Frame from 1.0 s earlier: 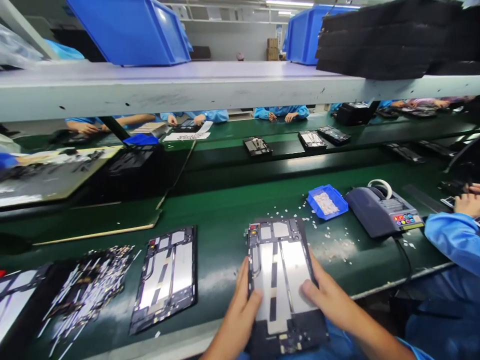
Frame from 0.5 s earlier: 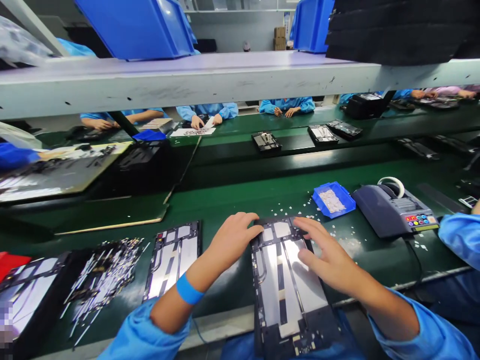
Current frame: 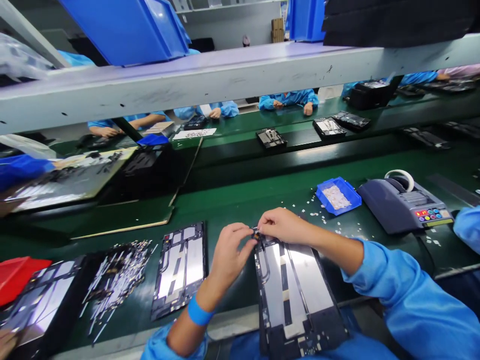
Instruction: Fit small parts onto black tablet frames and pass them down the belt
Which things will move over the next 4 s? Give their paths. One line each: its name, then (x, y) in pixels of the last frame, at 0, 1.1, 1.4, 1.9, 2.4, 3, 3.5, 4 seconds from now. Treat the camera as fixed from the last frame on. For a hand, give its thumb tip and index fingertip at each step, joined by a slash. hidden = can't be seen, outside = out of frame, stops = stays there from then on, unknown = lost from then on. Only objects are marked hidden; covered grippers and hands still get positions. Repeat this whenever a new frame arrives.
left hand: (251, 238)/(254, 232) (258, 238)/(259, 239) (258, 242)/(261, 243) (257, 236)/(256, 239) (257, 238)/(255, 240) (258, 239)/(257, 242) (258, 243)/(261, 243) (258, 245)/(261, 246)
right hand: (261, 230)/(259, 235) (300, 208)/(296, 211) (266, 236)/(265, 239) (320, 203)/(319, 205) (264, 240)/(264, 245) (281, 222)/(279, 228) (270, 236)/(268, 241) (269, 240)/(270, 244)

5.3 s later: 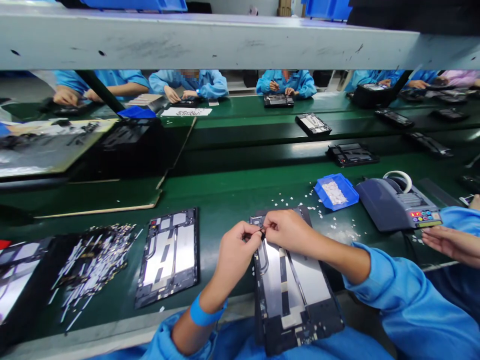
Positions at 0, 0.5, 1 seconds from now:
left hand: (258, 233)/(260, 236) (256, 229)/(254, 232) (244, 230)/(247, 227)
right hand: (271, 232)/(266, 234) (288, 200)/(289, 207) (271, 217)/(272, 221)

